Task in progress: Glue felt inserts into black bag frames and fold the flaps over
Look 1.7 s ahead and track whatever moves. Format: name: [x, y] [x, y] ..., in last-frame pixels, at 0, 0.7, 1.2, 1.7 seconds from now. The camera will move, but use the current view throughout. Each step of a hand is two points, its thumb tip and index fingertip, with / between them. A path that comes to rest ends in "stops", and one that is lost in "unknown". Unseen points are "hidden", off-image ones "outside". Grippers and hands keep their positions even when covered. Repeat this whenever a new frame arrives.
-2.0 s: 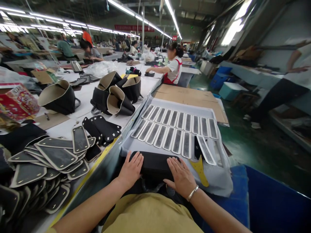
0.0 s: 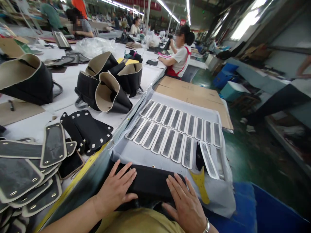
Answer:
black bag frame with studded base: [151, 184] [153, 187] [155, 191] [153, 191]
left hand: [136, 194]/[138, 175] [127, 176]/[129, 168] [132, 173]/[132, 166] [135, 179]/[134, 163]
right hand: [168, 201]/[167, 181] [186, 188]/[181, 180] [183, 182]/[178, 178] [171, 183]/[170, 172]

